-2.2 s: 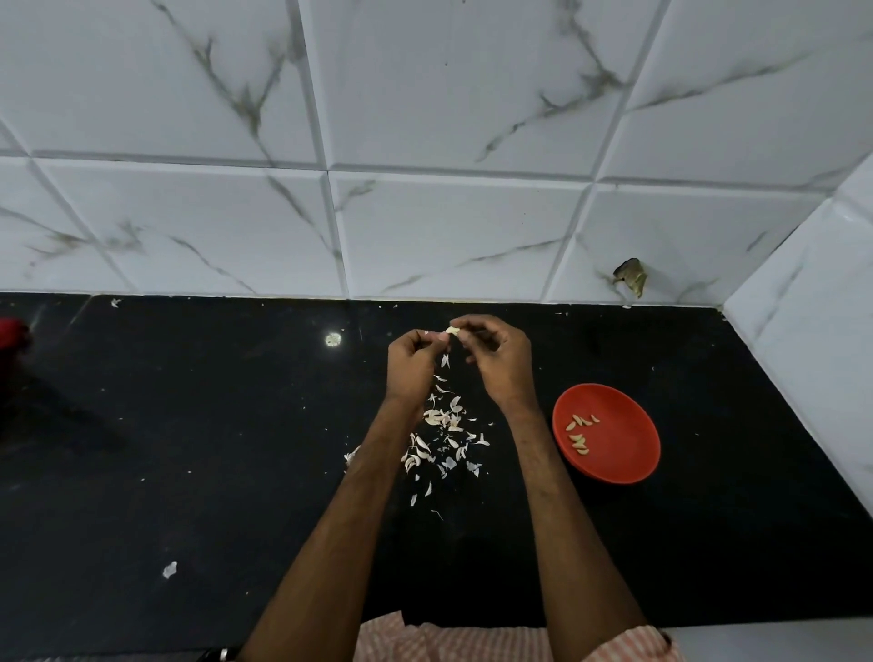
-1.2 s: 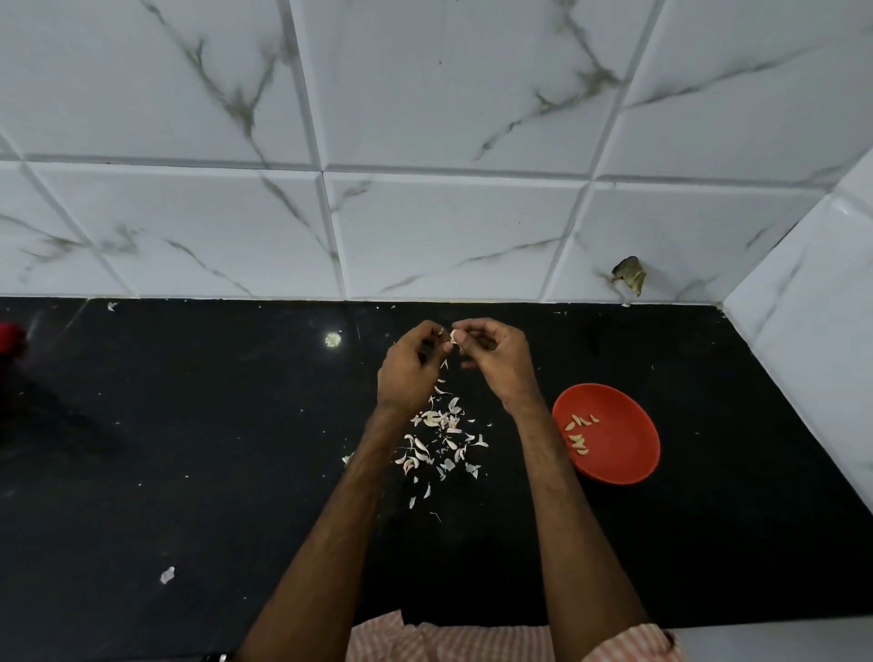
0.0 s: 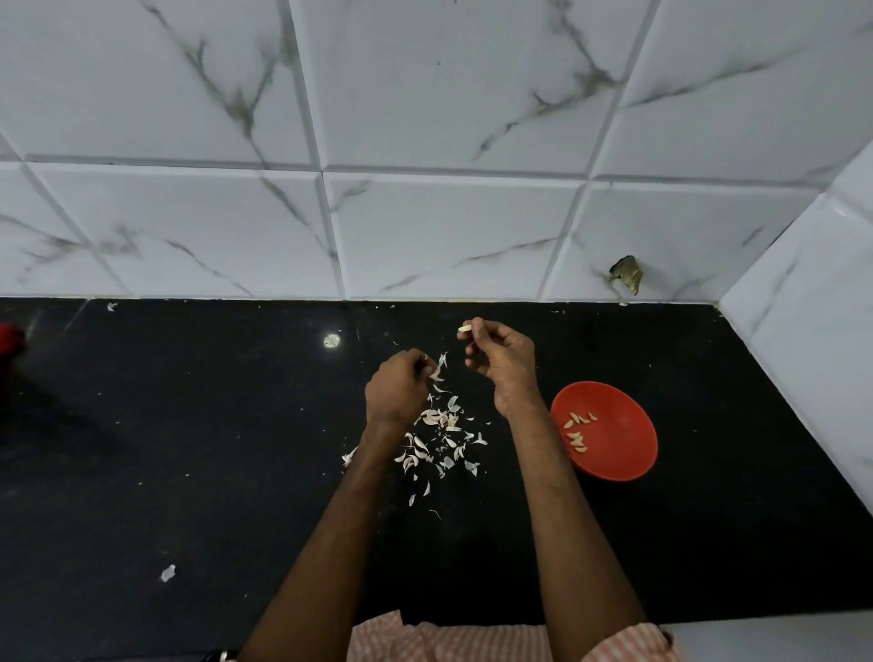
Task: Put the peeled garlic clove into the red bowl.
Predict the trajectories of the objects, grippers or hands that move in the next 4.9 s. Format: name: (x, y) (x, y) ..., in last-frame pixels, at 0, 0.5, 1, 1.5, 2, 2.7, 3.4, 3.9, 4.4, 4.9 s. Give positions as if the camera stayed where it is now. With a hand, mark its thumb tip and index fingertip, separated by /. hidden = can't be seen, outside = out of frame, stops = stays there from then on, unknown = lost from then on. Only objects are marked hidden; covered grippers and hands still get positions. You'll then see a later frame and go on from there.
garlic clove: (465, 329) (453, 326) (439, 325) (433, 323) (442, 335) (442, 336) (434, 343) (435, 345) (440, 348) (438, 333)
left hand: (425, 367)/(430, 366) (452, 342)/(447, 329) (435, 329)/(434, 322) (430, 327)/(429, 327) (438, 340)/(439, 341) (439, 344)/(440, 334) (428, 348)/(429, 345) (435, 354)/(429, 351) (435, 356)/(434, 352) (433, 340)/(435, 338)
right hand: (472, 324)/(465, 325) (461, 318)/(456, 332) (447, 319)/(441, 331) (440, 330)/(452, 317) (442, 340)/(461, 321) (442, 339)/(463, 322) (442, 346)/(458, 326) (440, 347)/(437, 341) (442, 353)/(444, 349) (451, 338)/(449, 336)

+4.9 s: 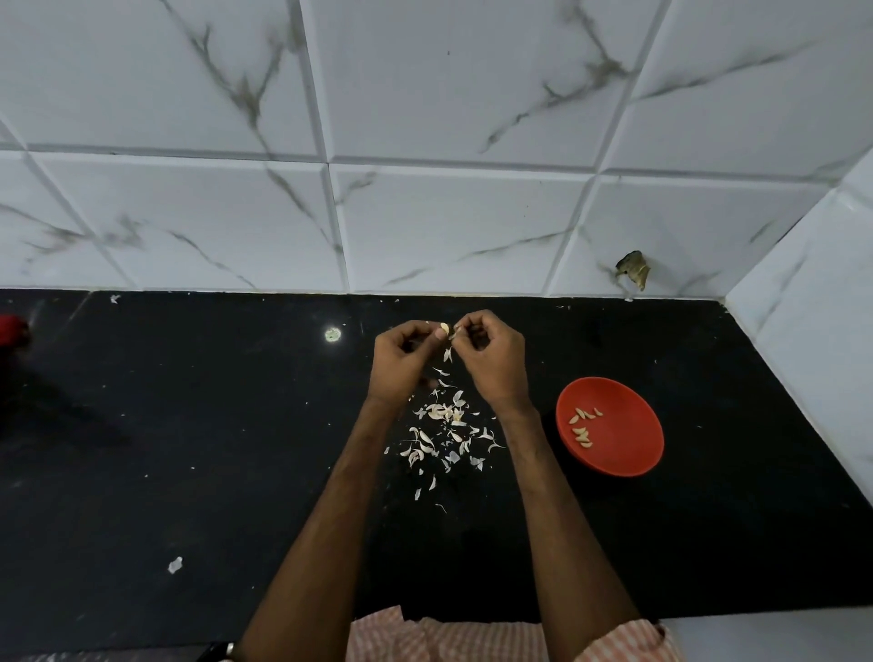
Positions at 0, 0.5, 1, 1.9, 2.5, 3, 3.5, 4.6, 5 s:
garlic clove: (445, 328) (430, 337) (452, 353) (543, 401) (602, 432) stops
garlic clove: hidden hidden hidden hidden hidden hidden hidden (437, 415) (438, 396)
left hand: (441, 335)/(443, 332) (430, 346)/(424, 340) (453, 362)/(445, 359) (554, 395)/(569, 392) (411, 439)/(411, 423) (412, 447)/(400, 448) (394, 442)/(399, 437) (406, 421)/(410, 423) (429, 396)/(432, 399)
right hand: (459, 333)/(458, 331) (451, 356)/(455, 358) (483, 354)/(456, 356) (631, 394)/(594, 395) (442, 440)/(438, 423) (429, 449)/(425, 431) (438, 445)/(438, 442) (437, 420)/(435, 418) (443, 400)/(448, 398)

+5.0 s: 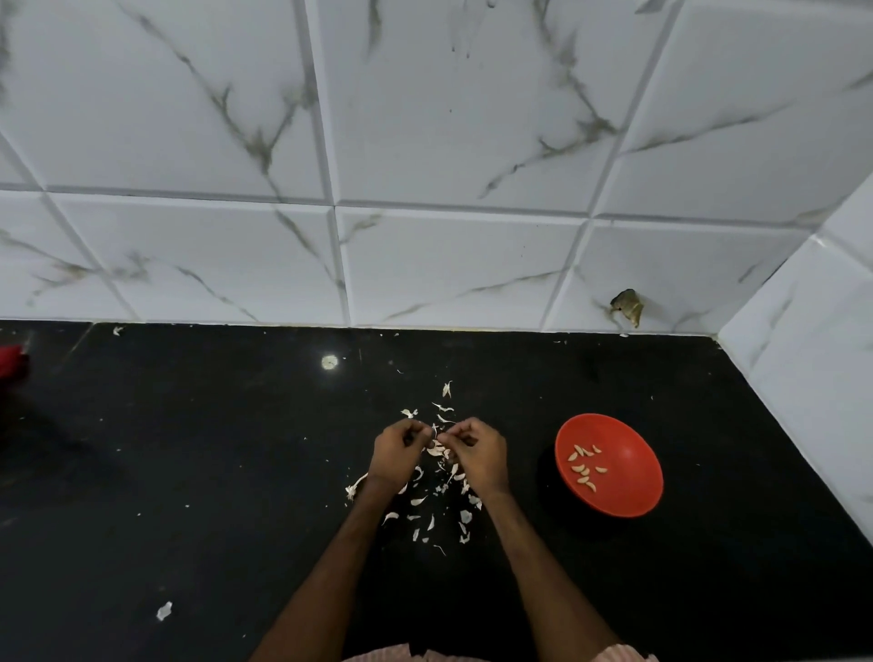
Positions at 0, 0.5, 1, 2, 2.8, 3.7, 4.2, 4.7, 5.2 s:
garlic clove: (436, 433) (438, 429) (444, 424) (441, 400) (444, 395) (428, 374) (429, 373) (423, 377) (435, 374)
left hand: (428, 432)/(431, 435) (432, 433)/(433, 444) (432, 427)/(439, 443) (437, 405)/(439, 424) (437, 393)/(439, 406) (420, 374)/(430, 391) (420, 374)/(429, 391) (414, 375)/(423, 393) (425, 367)/(432, 386)
right hand: (442, 437)/(447, 435) (446, 436)/(443, 429) (452, 428)/(447, 421) (445, 406)/(441, 398) (449, 392)/(446, 393) (434, 376)/(433, 374) (436, 377)/(432, 378) (427, 388)/(431, 390) (444, 367)/(441, 368)

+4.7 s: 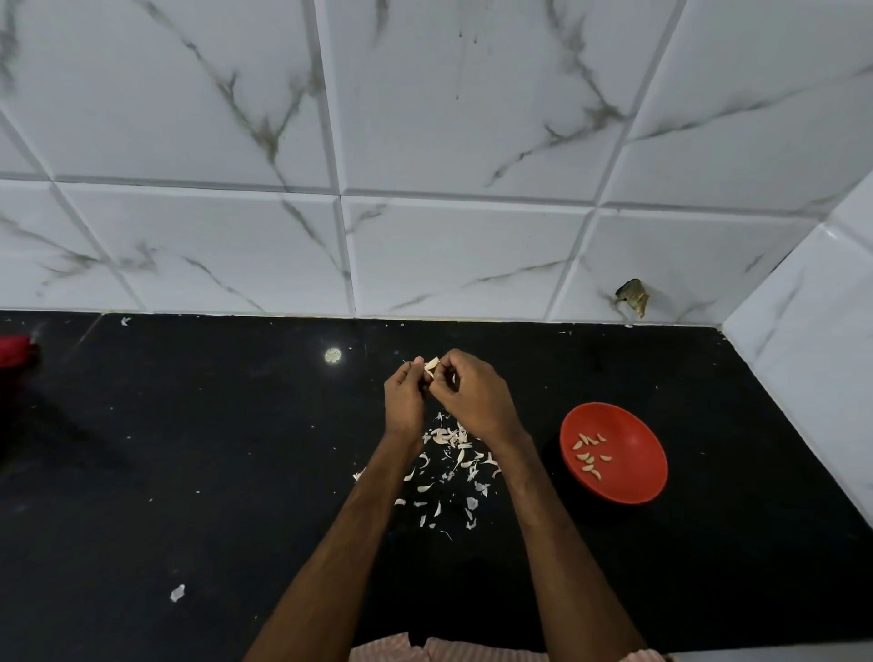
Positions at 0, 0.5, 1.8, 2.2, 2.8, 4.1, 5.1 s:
garlic clove: (431, 364) (443, 362) (439, 359) (448, 363) (449, 355) (455, 352) (450, 358)
left hand: (422, 363)/(431, 381) (432, 355)/(440, 374) (430, 354)/(433, 376) (438, 355)/(448, 377) (437, 354)/(451, 370) (429, 389)/(419, 410) (443, 366)/(433, 349)
right hand: (435, 376)/(439, 378) (452, 354)/(449, 356) (443, 362)/(443, 355) (452, 355)/(444, 365) (450, 359)/(455, 344) (466, 355)/(457, 346) (465, 357)/(457, 352)

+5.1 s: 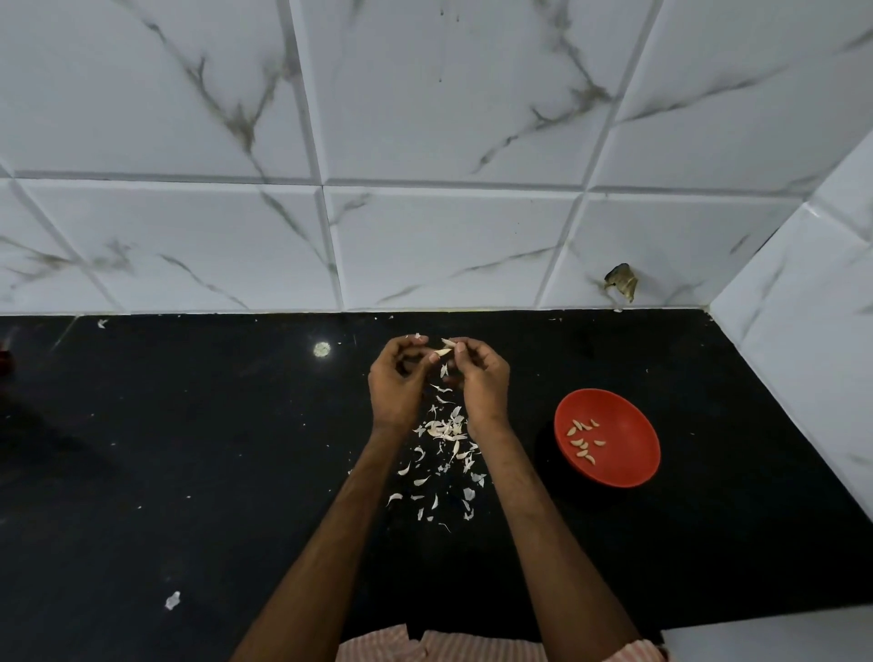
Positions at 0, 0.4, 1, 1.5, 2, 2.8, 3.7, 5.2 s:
garlic clove: (442, 351) (432, 356) (542, 393) (589, 427) (582, 447) stops
garlic clove: hidden hidden hidden hidden hidden (431, 467) (439, 427) (445, 394)
left hand: (435, 359)/(425, 342) (426, 363)/(413, 345) (499, 389)/(498, 398) (513, 420)/(518, 440) (384, 458)/(389, 450) (400, 487)/(407, 482) (436, 432)/(434, 445) (446, 397)/(448, 418)
right hand: (457, 349)/(449, 344) (461, 384)/(445, 368) (541, 400)/(541, 390) (599, 432)/(591, 422) (426, 484)/(421, 466) (436, 466)/(435, 468) (449, 434)/(447, 429) (449, 398)/(448, 391)

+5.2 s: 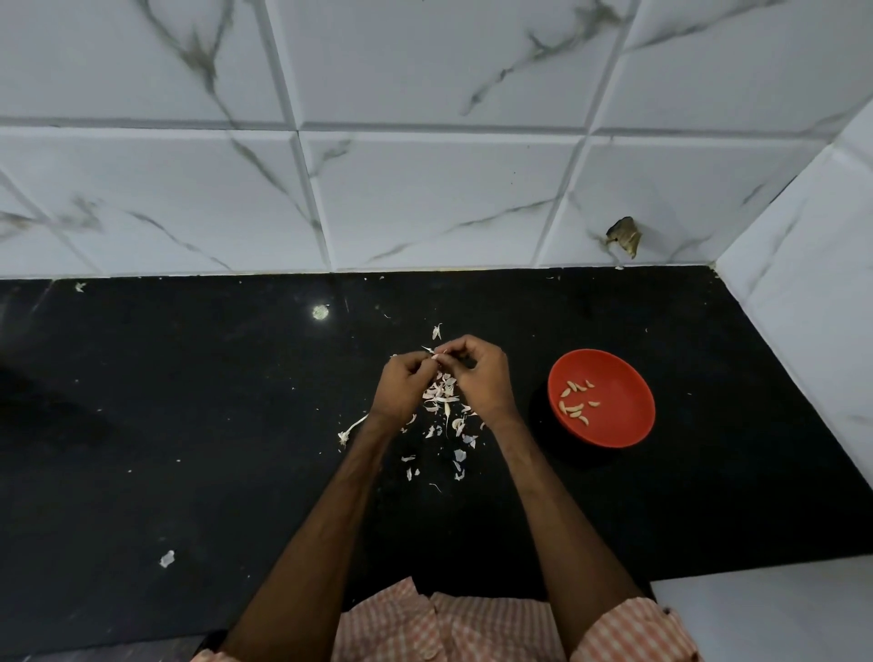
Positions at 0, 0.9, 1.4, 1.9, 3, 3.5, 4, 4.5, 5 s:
garlic clove: (434, 356) (439, 344) (440, 343) (444, 338) (448, 330) (450, 323) (442, 316) (447, 323) (449, 321)
left hand: (434, 359)/(436, 382) (434, 343)/(435, 372) (431, 337)/(442, 369) (432, 336)/(443, 353) (445, 333)/(449, 342) (444, 326)/(449, 335) (446, 320)/(441, 332) stops
right hand: (438, 360)/(436, 354) (443, 352)/(444, 349) (449, 345)/(446, 344) (454, 337)/(451, 337) (449, 329)/(450, 325) (452, 322)/(451, 319) (449, 319)/(445, 316) (453, 314)/(448, 319) (456, 317)/(448, 317)

